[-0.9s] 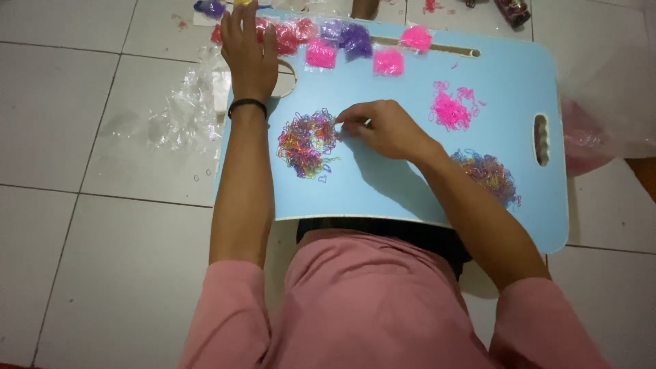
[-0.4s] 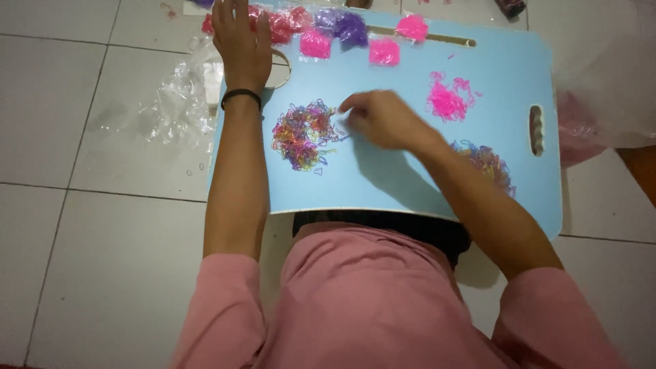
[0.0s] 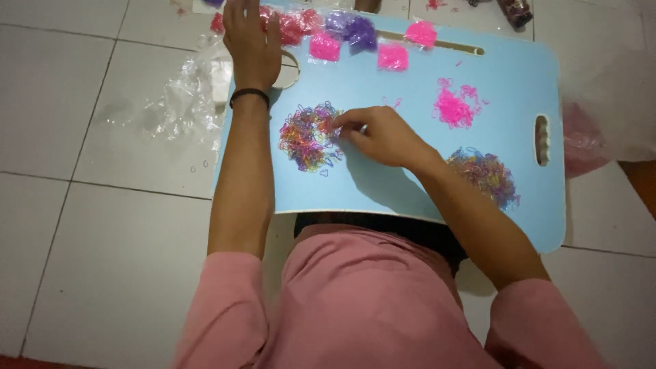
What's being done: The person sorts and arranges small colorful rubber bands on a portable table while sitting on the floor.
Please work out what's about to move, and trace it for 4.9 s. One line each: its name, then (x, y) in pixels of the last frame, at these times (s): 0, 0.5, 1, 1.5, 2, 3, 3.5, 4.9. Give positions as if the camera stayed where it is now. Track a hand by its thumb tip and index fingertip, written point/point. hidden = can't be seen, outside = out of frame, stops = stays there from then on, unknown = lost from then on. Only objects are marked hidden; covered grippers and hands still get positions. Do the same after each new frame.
small pink rubber band: hidden (337, 140) (336, 152) (347, 133) (387, 111) hidden hidden hidden
right hand: (352, 136)/(335, 126) (347, 149)/(342, 145) (344, 155)/(343, 151) (358, 137)/(350, 130) (402, 116)/(393, 107) (369, 131)/(364, 128) (365, 150)/(354, 139) (336, 148)/(329, 142)

